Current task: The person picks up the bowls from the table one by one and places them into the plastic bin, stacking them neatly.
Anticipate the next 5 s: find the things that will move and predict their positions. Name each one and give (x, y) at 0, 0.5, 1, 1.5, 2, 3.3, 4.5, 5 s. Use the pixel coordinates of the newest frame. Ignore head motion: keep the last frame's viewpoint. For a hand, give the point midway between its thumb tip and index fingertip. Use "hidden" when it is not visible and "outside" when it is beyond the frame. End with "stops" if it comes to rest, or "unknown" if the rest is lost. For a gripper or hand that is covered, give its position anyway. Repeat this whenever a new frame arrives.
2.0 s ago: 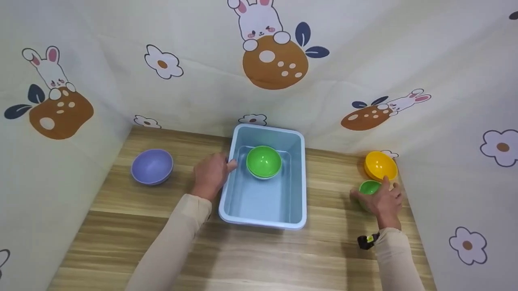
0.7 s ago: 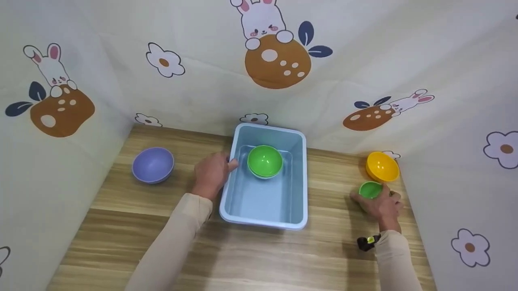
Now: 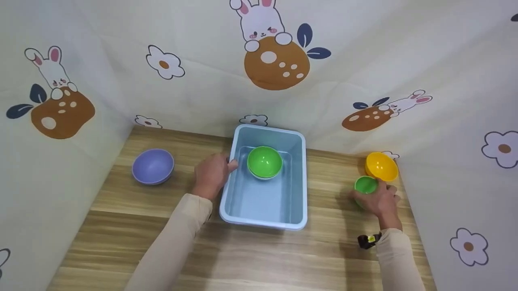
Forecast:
green plastic bowl: (368, 189) (364, 182) (360, 175) (357, 170) (354, 165) (325, 148) (291, 142) (274, 143)
right hand: (359, 189) (354, 181) (353, 174) (348, 169) (345, 161) (317, 147) (283, 143) (266, 143)

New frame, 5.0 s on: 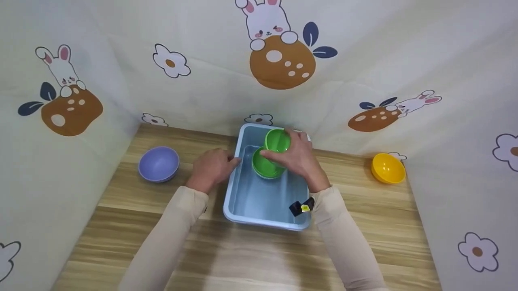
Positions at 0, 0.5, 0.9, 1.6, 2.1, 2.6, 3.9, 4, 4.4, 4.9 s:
green plastic bowl: (278, 142) (275, 144) (274, 146) (273, 152) (270, 155) (269, 157) stops
right hand: (271, 142) (267, 145) (267, 146) (265, 151) (261, 155) (261, 157) (261, 158) (261, 157) (264, 157) (265, 155)

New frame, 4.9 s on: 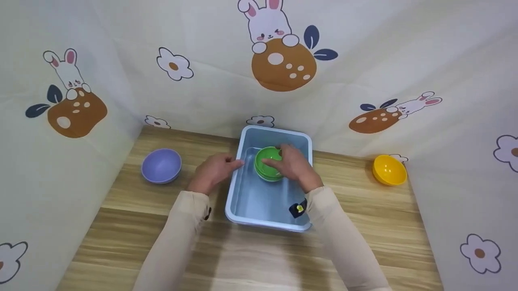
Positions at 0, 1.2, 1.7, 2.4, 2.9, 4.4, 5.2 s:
right hand: (267, 156) (314, 148) (351, 146) (387, 152) (388, 163) (378, 170) (378, 177)

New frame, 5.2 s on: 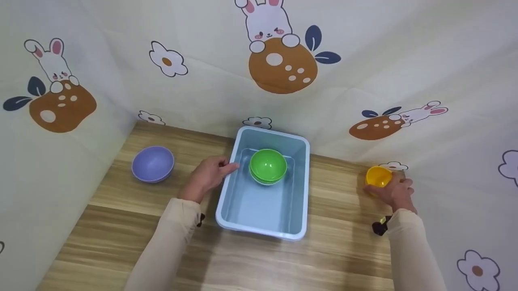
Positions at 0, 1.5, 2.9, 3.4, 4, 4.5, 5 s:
yellow plastic bowl: (380, 179) (366, 179) (359, 160) (352, 150) (333, 145) (310, 148) (288, 152)
right hand: (376, 185) (360, 180) (351, 159) (345, 150) (327, 145) (305, 148) (282, 154)

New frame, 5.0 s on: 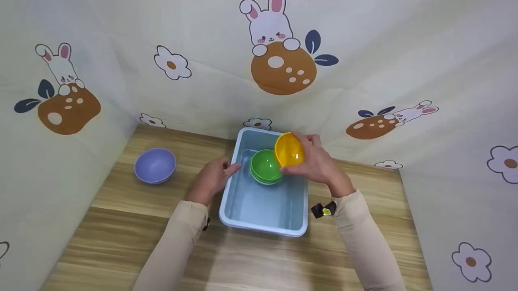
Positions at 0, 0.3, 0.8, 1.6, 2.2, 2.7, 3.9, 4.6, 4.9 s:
yellow plastic bowl: (290, 150) (283, 153) (272, 153) (268, 157) (268, 157) (268, 159) (267, 161) stops
left hand: (234, 169) (234, 169) (233, 170) (233, 170) (234, 171) (234, 170) (232, 170) (229, 168) (222, 161)
right hand: (282, 154) (276, 156) (266, 158) (263, 162) (263, 162) (262, 165) (262, 164) (269, 154) (282, 155)

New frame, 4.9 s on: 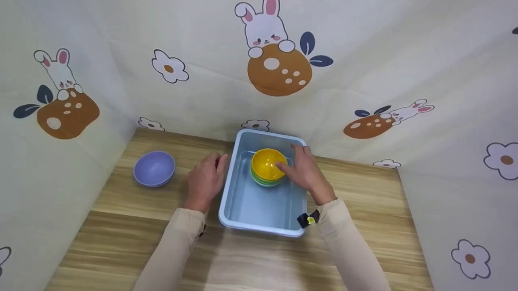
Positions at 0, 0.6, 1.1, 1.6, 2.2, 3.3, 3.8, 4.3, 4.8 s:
purple plastic bowl: (155, 169) (155, 169) (155, 169) (155, 169) (157, 167) (158, 165) (159, 167) (163, 164) (173, 162)
left hand: (221, 162) (199, 161) (186, 165) (172, 163) (162, 162) (161, 164) (161, 164) (165, 162) (174, 161)
right hand: (281, 155) (296, 164) (299, 170) stops

